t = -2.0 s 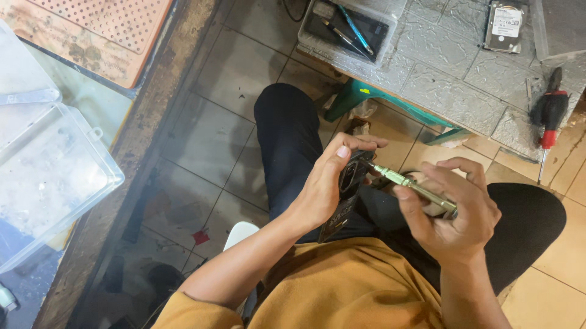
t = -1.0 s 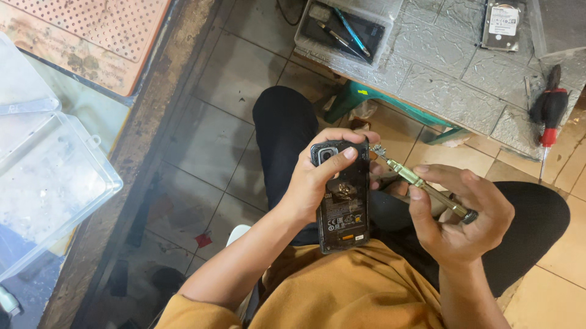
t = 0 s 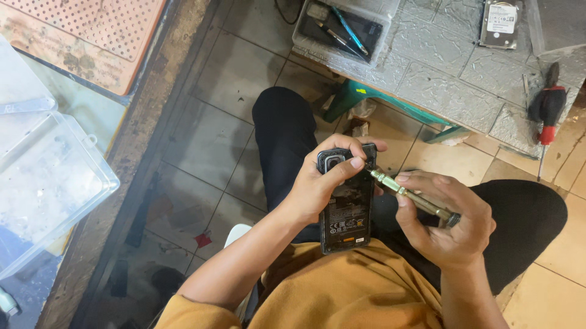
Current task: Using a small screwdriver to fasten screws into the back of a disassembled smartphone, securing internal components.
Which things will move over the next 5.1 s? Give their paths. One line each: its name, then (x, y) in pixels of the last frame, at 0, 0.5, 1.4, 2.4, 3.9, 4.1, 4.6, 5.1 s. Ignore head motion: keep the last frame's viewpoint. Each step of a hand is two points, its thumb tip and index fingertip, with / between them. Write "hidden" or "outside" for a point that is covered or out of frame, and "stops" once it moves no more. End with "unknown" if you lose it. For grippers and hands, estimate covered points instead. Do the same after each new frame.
green and gold precision screwdriver: (412, 195) (424, 192) (416, 192) (408, 192) (402, 186) (399, 182) (403, 181) (432, 175)
left hand: (362, 162)/(362, 160) (358, 156)/(364, 156) (362, 154)/(364, 156) (338, 144)/(373, 152) (347, 150)/(376, 159) (344, 147)/(373, 157) (340, 142)/(374, 158) (360, 165)/(365, 153)
right hand: (405, 195)/(444, 178) (417, 192)/(472, 180) (405, 191)/(445, 181) (397, 192)/(440, 177) (389, 186)/(419, 167) (388, 185)/(418, 158) (394, 182)/(430, 153) (433, 170)/(473, 153)

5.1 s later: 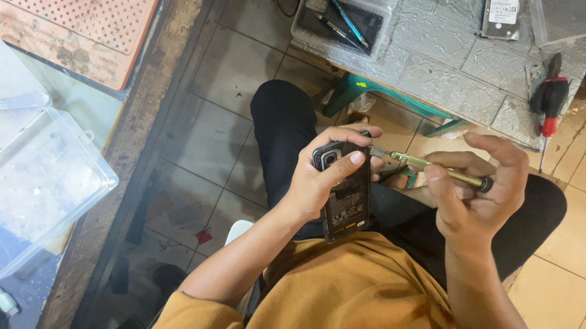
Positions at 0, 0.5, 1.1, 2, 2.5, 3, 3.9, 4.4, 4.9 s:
black smartphone with back cover removed: (344, 189) (345, 191) (347, 192) (346, 193) (342, 187) (340, 178) (344, 184) (344, 188) (317, 160)
green and gold precision screwdriver: (435, 168) (427, 179) (414, 176) (419, 174) (420, 176) (423, 171) (393, 197) (447, 190) (457, 169)
left hand: (361, 159)/(367, 146) (361, 157)/(363, 148) (357, 149)/(358, 146) (348, 147)/(348, 150) (353, 154)/(355, 154) (355, 150)/(357, 150) (326, 133)/(358, 131) (318, 127)/(360, 131) (261, 120)/(289, 101)
right hand: (436, 164)/(476, 145) (418, 174)/(472, 167) (408, 181)/(451, 171) (424, 169)/(463, 155) (419, 172)/(464, 154) (425, 162)/(464, 148) (385, 195)/(410, 178) (440, 187)/(500, 172) (454, 188)/(468, 161)

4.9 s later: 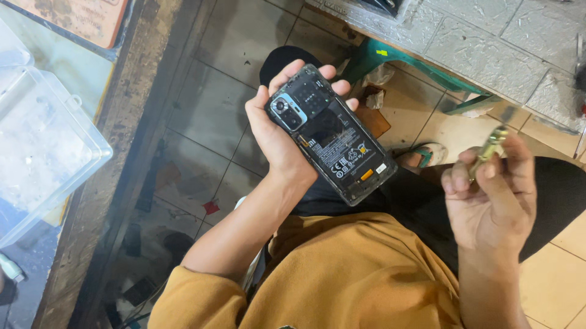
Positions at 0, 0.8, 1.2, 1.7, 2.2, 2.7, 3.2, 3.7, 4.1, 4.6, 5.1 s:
black smartphone with back cover removed: (331, 135) (451, 165) (400, 181) (363, 161) (361, 156) (358, 154) (356, 160) (352, 164) (350, 164) (358, 177) (361, 177)
green and gold precision screwdriver: (488, 151) outside (577, 140) (457, 165) (449, 163) (443, 160) (443, 154) (432, 155) (431, 149) (446, 152) (431, 156)
left hand: (269, 88)/(302, 67) (366, 107)/(439, 159) (383, 124)/(439, 111) (332, 126)/(380, 104) (333, 138)/(378, 104) (342, 137)/(381, 115) (341, 136)/(374, 118) (340, 133)/(371, 120) (341, 131)/(369, 120) (372, 129)/(373, 125) (366, 126)/(370, 127)
right hand: (482, 172)/(502, 142) (526, 132)/(578, 143) (545, 155)/(571, 139) (470, 167)/(482, 169) (455, 161)/(464, 166) (435, 157)/(452, 154) (424, 155)/(463, 140) (422, 148)/(450, 128) (419, 143)/(453, 123) (435, 151)/(490, 131) (425, 158)/(474, 140)

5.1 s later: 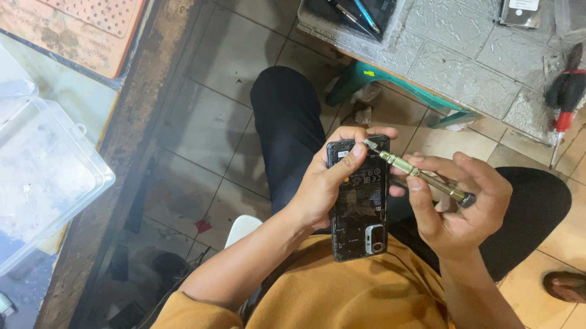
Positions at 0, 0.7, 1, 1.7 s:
black smartphone with back cover removed: (359, 197) (358, 195) (356, 193) (360, 184)
green and gold precision screwdriver: (423, 175) (429, 176) (429, 177) (431, 155)
left hand: (362, 149)/(366, 149) (358, 142)/(365, 145) (360, 144)/(366, 149) (370, 142)/(369, 136)
right hand: (418, 178)/(462, 161) (421, 177)/(467, 160) (422, 179)/(468, 162) (440, 150)/(445, 133)

